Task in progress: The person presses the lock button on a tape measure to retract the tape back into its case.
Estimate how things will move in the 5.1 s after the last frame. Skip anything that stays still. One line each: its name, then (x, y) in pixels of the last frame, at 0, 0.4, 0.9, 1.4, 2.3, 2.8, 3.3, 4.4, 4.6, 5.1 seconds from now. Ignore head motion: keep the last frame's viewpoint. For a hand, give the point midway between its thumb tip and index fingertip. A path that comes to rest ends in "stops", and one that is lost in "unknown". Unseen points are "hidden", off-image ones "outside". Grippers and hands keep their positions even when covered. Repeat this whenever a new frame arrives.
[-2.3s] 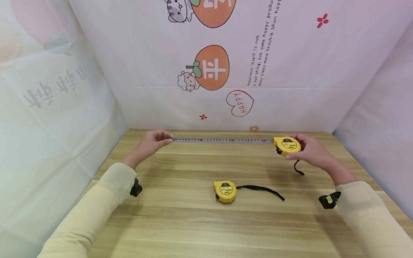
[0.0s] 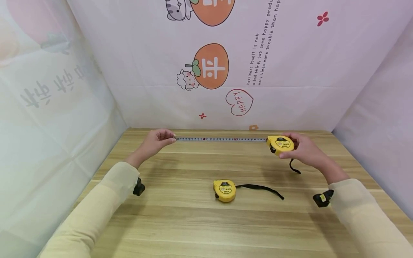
yellow tape measure with black strap: (281, 145) (280, 145) (278, 144) (277, 144) (275, 145) (273, 145) (271, 144) (268, 146) stops
left hand: (179, 139) (182, 140) (183, 140) (185, 139) (185, 140) (186, 140) (188, 140) (191, 141) stops
right hand: (282, 145) (281, 145) (280, 145) (278, 145) (276, 145) (274, 145) (273, 144) (269, 146) stops

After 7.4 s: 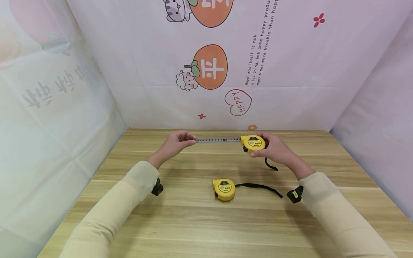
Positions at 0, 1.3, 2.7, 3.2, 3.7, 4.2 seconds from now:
yellow tape measure with black strap: (254, 143) (249, 144) (246, 144) (244, 144) (243, 144) (241, 144)
left hand: (199, 141) (203, 141) (208, 141) (209, 141) (210, 141) (213, 141)
right hand: (255, 145) (251, 146) (247, 145) (245, 145) (244, 146) (241, 146)

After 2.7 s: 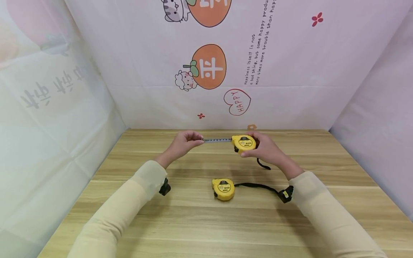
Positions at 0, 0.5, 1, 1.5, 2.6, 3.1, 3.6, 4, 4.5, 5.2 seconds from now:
yellow tape measure with black strap: (245, 143) (243, 143) (242, 143) (240, 143) (235, 145) (231, 145) stops
left hand: (207, 141) (208, 141) (209, 141) (212, 141) (214, 142) (217, 142) (219, 142) stops
right hand: (246, 145) (244, 145) (243, 145) (241, 145) (236, 146) (233, 147) (230, 147) stops

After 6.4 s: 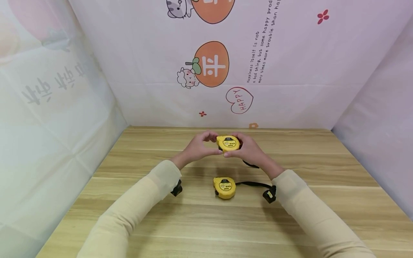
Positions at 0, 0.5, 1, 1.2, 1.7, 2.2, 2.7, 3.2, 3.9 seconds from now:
yellow tape measure with black strap: (228, 144) (227, 146) (225, 148) (225, 150) (224, 152) (223, 156) (224, 158) stops
left hand: (225, 145) (223, 146) (221, 148) (221, 149) (221, 153) (221, 157) stops
right hand: (230, 146) (230, 147) (228, 150) (228, 151) (227, 155) (226, 158) stops

